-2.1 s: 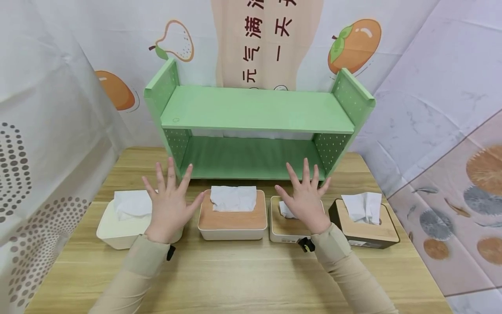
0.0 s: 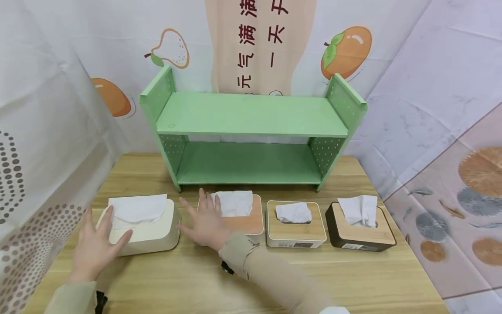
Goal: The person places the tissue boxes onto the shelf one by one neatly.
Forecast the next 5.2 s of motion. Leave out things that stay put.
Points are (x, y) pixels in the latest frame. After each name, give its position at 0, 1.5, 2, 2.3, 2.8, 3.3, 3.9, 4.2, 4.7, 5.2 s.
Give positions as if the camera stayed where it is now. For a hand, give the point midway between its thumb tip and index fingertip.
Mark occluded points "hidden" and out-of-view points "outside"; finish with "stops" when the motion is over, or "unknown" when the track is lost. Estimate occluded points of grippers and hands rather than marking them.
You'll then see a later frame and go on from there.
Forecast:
cream tissue box: (140, 226) (138, 227) (138, 226) (133, 218) (126, 198) (136, 169) (181, 123) (206, 113) (217, 114) (213, 110)
left hand: (113, 219) (111, 228) (109, 230) (103, 224) (97, 208) (107, 181) (144, 135) (171, 122) (185, 119) (186, 105)
right hand: (174, 212) (150, 226) (151, 225) (148, 219) (144, 200) (163, 175) (211, 134) (233, 123) (240, 118) (237, 105)

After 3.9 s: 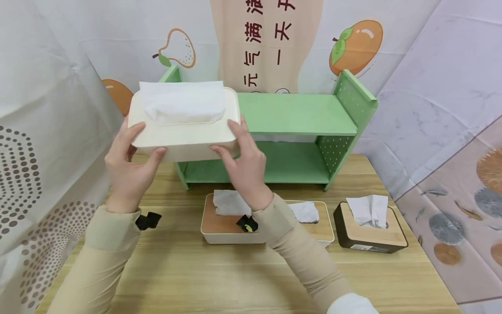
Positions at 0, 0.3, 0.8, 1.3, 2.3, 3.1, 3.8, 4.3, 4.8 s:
cream tissue box: (185, 124) (210, 114) (221, 115) (219, 109) (218, 106) (211, 95) stops
left hand: (151, 136) (177, 122) (191, 119) (191, 105) (206, 134) (205, 121) unknown
right hand: (216, 134) (238, 123) (246, 117) (242, 104) (239, 128) (231, 117) (229, 114) (233, 118) (237, 133)

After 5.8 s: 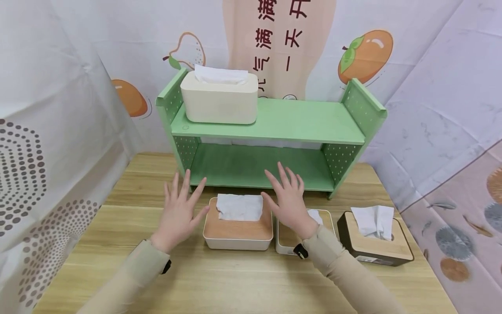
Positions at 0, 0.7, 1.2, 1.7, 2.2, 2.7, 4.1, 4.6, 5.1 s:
white tissue box with orange wooden lid: (238, 223) (238, 223) (239, 223) (238, 223) (238, 223) (238, 223) (246, 201) (275, 170) (306, 139)
left hand: (204, 193) (201, 211) (209, 218) (212, 220) (215, 223) (216, 224) (220, 204) (241, 175) (271, 142)
right hand: (262, 182) (260, 205) (253, 216) (250, 220) (251, 225) (252, 226) (265, 204) (295, 177) (327, 143)

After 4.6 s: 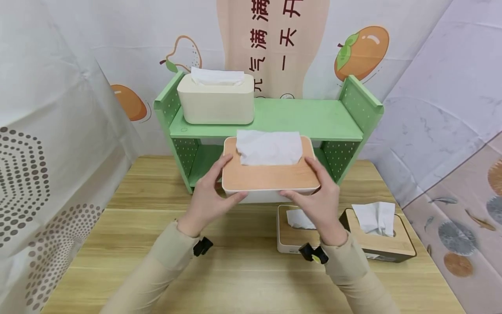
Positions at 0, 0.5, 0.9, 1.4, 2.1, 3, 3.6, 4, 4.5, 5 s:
white tissue box with orange wooden lid: (271, 169) (299, 137) (307, 130) (308, 121) (308, 114) (310, 113) (307, 110) (305, 103) (305, 98) (305, 98)
left hand: (238, 175) (266, 141) (279, 132) (282, 119) (283, 104) (294, 146) (288, 144) (289, 132) (291, 124) (292, 122)
right hand: (292, 175) (322, 140) (330, 131) (330, 120) (331, 104) (321, 141) (319, 141) (318, 131) (318, 123) (317, 122)

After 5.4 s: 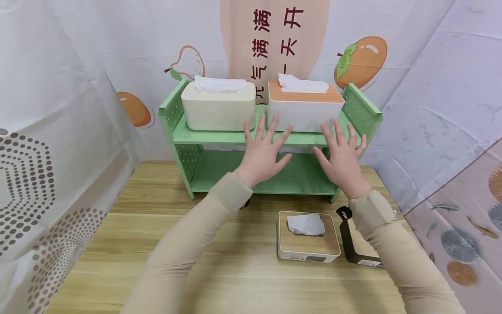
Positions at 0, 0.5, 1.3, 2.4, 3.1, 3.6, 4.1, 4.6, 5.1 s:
small white tissue box with bamboo lid: (308, 236) (308, 236) (308, 236) (307, 236) (306, 236) (306, 235) (306, 235) (299, 230) (279, 221)
left hand: (291, 139) (285, 171) (279, 202) (291, 234) (292, 238) (290, 240) (289, 241) (282, 237) (261, 228)
right hand: (319, 136) (316, 167) (320, 206) (320, 228) (320, 233) (319, 238) (319, 241) (313, 237) (292, 228)

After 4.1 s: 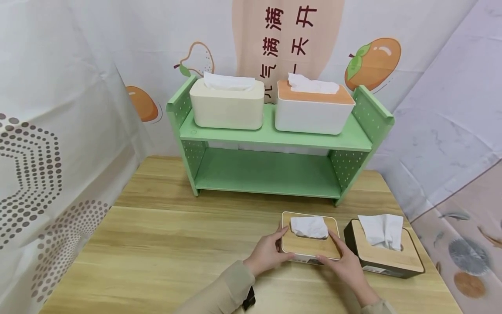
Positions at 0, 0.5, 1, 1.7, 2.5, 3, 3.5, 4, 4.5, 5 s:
small white tissue box with bamboo lid: (311, 238) (304, 233) (284, 223) (249, 202) (230, 190) (228, 187) (229, 181) stops
left hand: (292, 243) (285, 238) (265, 229) (229, 212) (210, 199) (209, 193) (211, 186) (214, 202) (220, 212) (219, 208)
right hand: (323, 244) (317, 240) (296, 230) (261, 210) (241, 195) (238, 191) (240, 184) (243, 199) (241, 211) (242, 210)

